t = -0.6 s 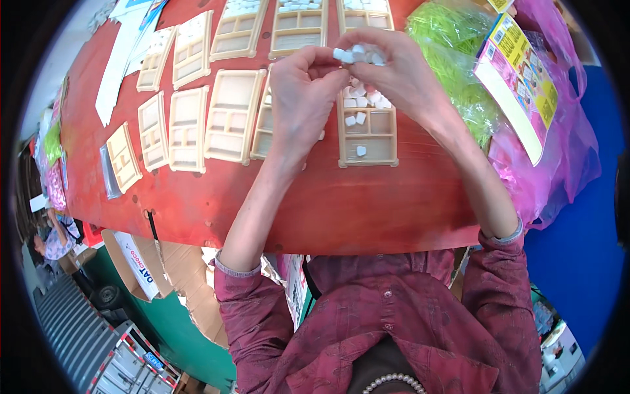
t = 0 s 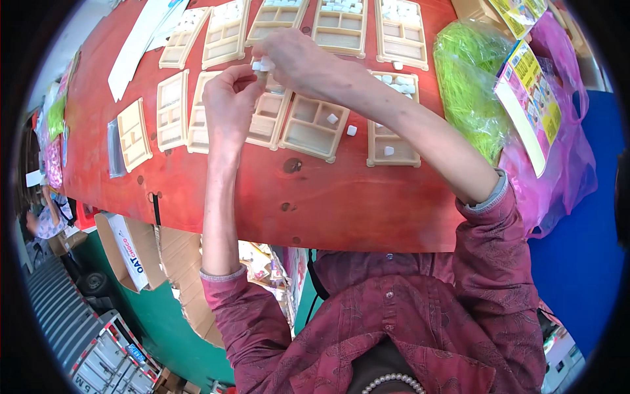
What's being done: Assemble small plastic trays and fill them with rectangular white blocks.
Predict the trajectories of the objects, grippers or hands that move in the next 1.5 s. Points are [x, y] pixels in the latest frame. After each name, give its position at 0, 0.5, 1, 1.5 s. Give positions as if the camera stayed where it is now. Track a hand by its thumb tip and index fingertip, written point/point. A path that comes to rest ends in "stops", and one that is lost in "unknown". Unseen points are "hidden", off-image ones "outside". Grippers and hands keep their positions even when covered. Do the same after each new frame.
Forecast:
right hand: [270, 67]/[253, 52] [276, 80]/[256, 68] [267, 74]/[257, 60] [264, 66]/[259, 56]

